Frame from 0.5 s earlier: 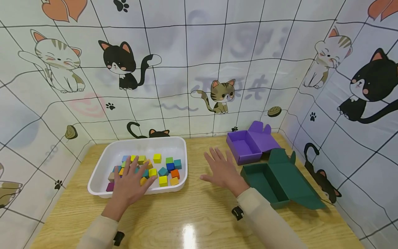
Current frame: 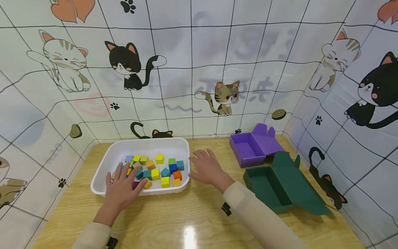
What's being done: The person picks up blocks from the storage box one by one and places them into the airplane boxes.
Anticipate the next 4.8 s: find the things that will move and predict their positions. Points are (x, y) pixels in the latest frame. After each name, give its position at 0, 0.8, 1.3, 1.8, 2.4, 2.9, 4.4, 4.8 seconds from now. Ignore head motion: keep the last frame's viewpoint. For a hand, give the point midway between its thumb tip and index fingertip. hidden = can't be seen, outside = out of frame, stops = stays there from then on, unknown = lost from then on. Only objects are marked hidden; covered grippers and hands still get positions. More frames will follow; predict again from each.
teal block: (180, 165) (180, 165) (178, 164) (178, 164) (184, 150) (212, 140) (234, 142) (228, 144)
white plastic storage tray: (142, 166) (142, 166) (142, 166) (142, 166) (149, 165) (159, 164) stops
purple cardboard box: (254, 147) (254, 147) (254, 147) (254, 147) (254, 147) (254, 147) (251, 147) (245, 147)
left hand: (145, 174) (127, 171) (124, 170) (125, 170) (131, 169) (140, 167) unknown
right hand: (191, 167) (181, 165) (183, 166) (183, 162) (190, 150) (216, 140) (239, 142) (232, 144)

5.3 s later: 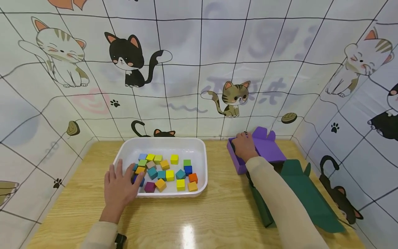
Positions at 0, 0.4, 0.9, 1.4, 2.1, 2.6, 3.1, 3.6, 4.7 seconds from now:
green block: (187, 163) (187, 163) (187, 163) (187, 163) (187, 163) (187, 163) (190, 164) (187, 164) (193, 155)
right hand: (238, 146) (239, 145) (238, 145) (230, 139) (195, 157) (192, 161) (191, 162) (190, 162) (195, 154)

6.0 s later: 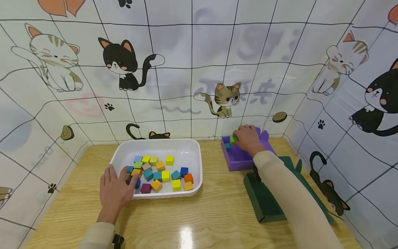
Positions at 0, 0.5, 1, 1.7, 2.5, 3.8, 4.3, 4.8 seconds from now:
right hand: (237, 139) (238, 143) (237, 145) (236, 142) (204, 152) (187, 170) stops

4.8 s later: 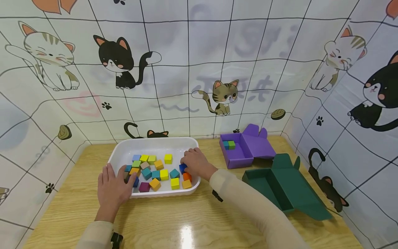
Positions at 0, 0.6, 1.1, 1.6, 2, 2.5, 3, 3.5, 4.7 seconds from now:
dark blue block: (183, 168) (183, 166) (190, 154) (207, 140) (227, 135) (237, 140) (236, 143) (235, 144) hidden
right hand: (185, 168) (186, 166) (193, 154) (210, 140) (230, 134) (239, 137) (240, 141) (240, 142) (213, 145)

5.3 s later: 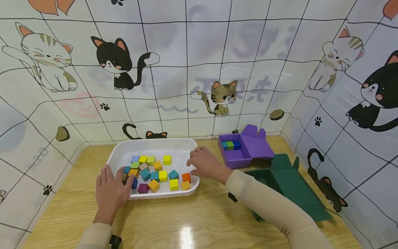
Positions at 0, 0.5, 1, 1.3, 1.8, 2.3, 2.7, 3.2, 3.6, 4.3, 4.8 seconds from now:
red-orange block: (186, 178) (186, 178) (185, 177) (185, 176) (185, 172) (192, 156) (212, 143) (230, 145) (227, 151) stops
right hand: (192, 171) (188, 178) (188, 176) (188, 177) (189, 172) (196, 156) (215, 143) (233, 145) (232, 150) stops

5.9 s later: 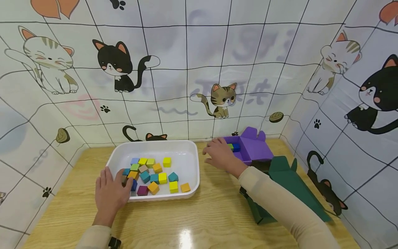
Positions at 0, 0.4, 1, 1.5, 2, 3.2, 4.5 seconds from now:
teal block: (173, 177) (173, 177) (173, 177) (172, 177) (176, 170) (210, 143) (232, 152)
right hand: (207, 159) (190, 171) (176, 175) (175, 178) (179, 171) (214, 143) (235, 152)

